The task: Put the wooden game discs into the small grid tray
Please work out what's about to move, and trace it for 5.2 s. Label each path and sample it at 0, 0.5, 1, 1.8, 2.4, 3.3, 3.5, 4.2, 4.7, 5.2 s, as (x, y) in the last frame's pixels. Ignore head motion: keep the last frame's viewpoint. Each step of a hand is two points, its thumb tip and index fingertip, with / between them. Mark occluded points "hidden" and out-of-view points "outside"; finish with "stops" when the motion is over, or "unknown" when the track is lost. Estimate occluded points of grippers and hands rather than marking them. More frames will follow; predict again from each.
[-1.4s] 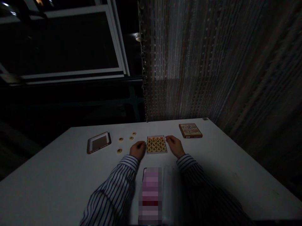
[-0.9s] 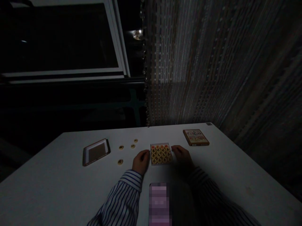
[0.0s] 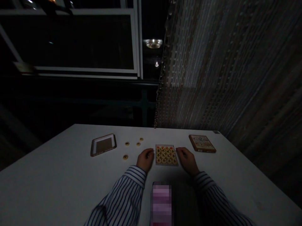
round wooden game disc: (127, 144) (127, 144) (127, 144) (128, 141) (131, 139) (136, 136) (138, 135) (149, 144) stops
left hand: (153, 152)/(153, 150) (153, 154)/(153, 151) (149, 147)/(150, 145) (128, 145)/(130, 141) (131, 142)/(131, 138) (137, 139)/(139, 135) (140, 137)/(141, 133) (153, 145)/(150, 142) (152, 145)/(149, 144) (149, 143)/(149, 143)
right hand: (179, 150)/(175, 150) (176, 150)/(174, 151) (164, 141)/(162, 142) (158, 135)/(155, 135) (154, 142)/(151, 142) (154, 141)/(152, 141) (155, 140)/(152, 140) (158, 137)/(155, 136) (155, 139)/(152, 138) (155, 142)/(152, 141)

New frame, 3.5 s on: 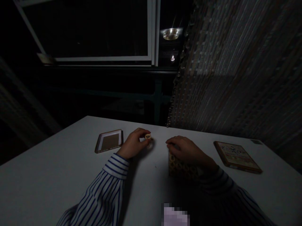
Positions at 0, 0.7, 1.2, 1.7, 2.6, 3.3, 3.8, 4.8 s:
round wooden game disc: (148, 136) (161, 148) (160, 149) (162, 150) (165, 148) (174, 144) (176, 149) (175, 151)
left hand: (150, 139)/(152, 134) (166, 151)/(163, 146) (165, 150)/(161, 149) (162, 148)/(161, 147) (165, 150)/(164, 147) (167, 157)/(169, 153) stops
right hand: (169, 146)/(165, 144) (173, 142)/(170, 140) (169, 143)/(166, 141) (169, 147)/(165, 145) (166, 151)/(164, 147) (174, 146)/(173, 143) (176, 151)/(176, 150) (175, 151)/(175, 151)

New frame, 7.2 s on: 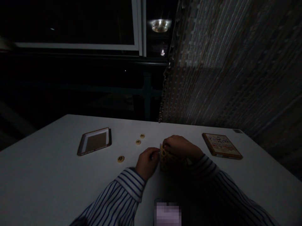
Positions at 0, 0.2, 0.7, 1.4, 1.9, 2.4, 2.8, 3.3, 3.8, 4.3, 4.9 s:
left hand: (157, 153)/(160, 151) (158, 153)/(160, 151) (157, 153)/(160, 151) (157, 153)/(160, 150) (152, 148)/(153, 146) (136, 145)/(134, 138) (137, 148)/(135, 136) (138, 149)/(135, 136) (137, 150)/(134, 137) (135, 145)/(134, 137) (141, 142)/(143, 140)
right hand: (166, 147)/(165, 147) (166, 147)/(165, 147) (166, 147)/(165, 147) (166, 143)/(165, 142) (163, 139)/(165, 141) (154, 140)/(153, 138) (144, 142)/(142, 139) (141, 144)/(141, 142) (140, 143)/(141, 142) (139, 141)/(141, 139) (144, 146)/(144, 141)

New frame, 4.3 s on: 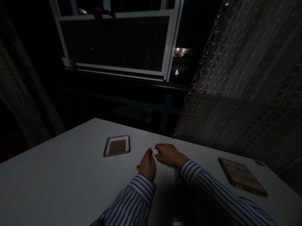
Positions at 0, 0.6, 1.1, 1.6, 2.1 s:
round wooden game disc: (155, 152) (161, 155) (166, 158) (168, 160) (170, 162)
left hand: (152, 157)/(152, 149) (159, 155)/(160, 153) (165, 159)/(165, 157) (167, 160)/(167, 157) (169, 163)/(168, 159)
right hand: (157, 154)/(158, 152) (163, 159)/(162, 154) (169, 163)/(166, 157) (170, 164)/(167, 160) (172, 165)/(171, 162)

